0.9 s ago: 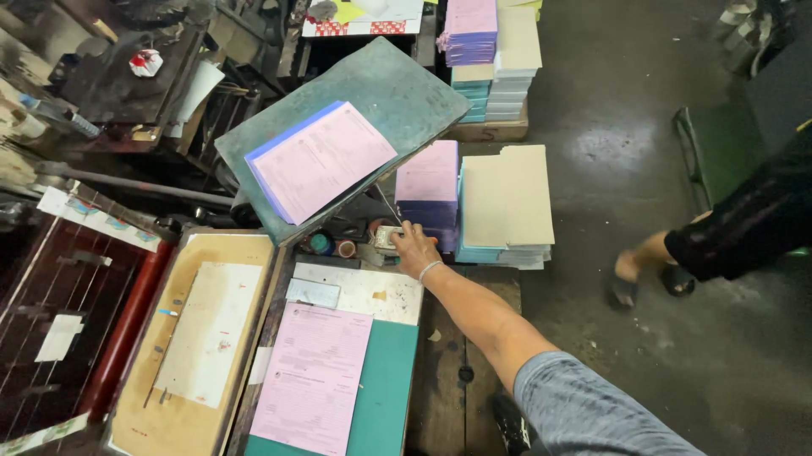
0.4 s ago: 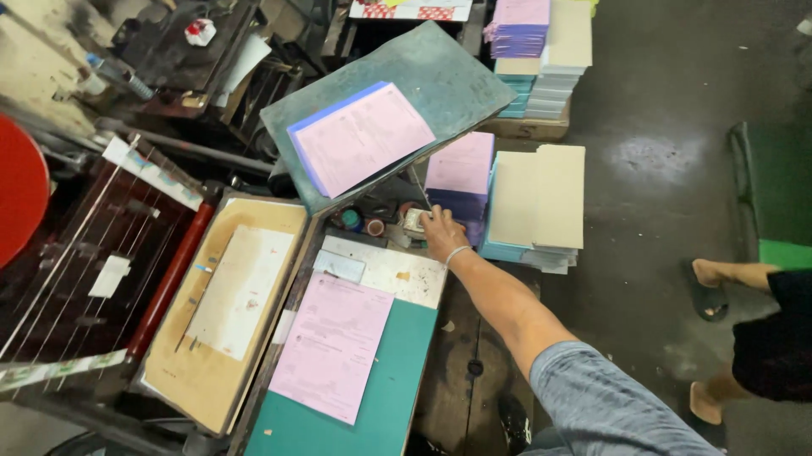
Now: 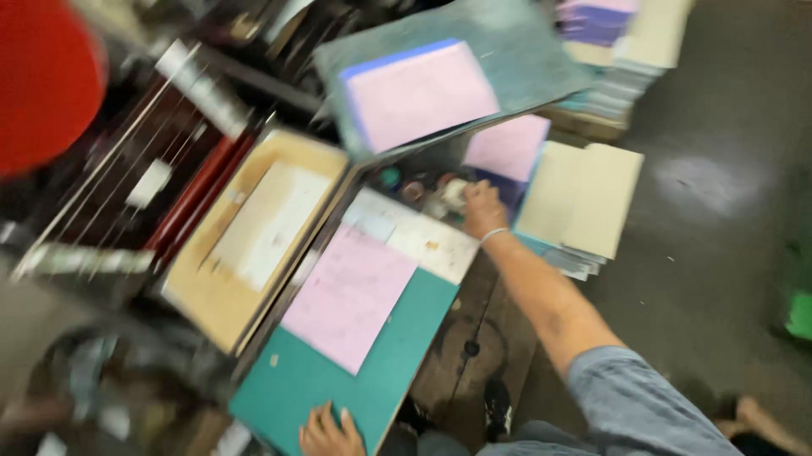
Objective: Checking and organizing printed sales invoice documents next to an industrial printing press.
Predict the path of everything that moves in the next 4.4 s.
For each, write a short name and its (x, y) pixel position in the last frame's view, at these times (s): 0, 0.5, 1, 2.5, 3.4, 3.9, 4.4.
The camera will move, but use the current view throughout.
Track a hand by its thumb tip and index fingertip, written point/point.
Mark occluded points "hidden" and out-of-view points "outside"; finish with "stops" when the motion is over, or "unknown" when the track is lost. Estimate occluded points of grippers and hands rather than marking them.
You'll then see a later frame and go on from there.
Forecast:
right hand: (468, 221)/(468, 197) (486, 223)/(493, 201) (499, 245)/(504, 219) (488, 255)/(491, 221) (477, 392)/(465, 388) outside outside

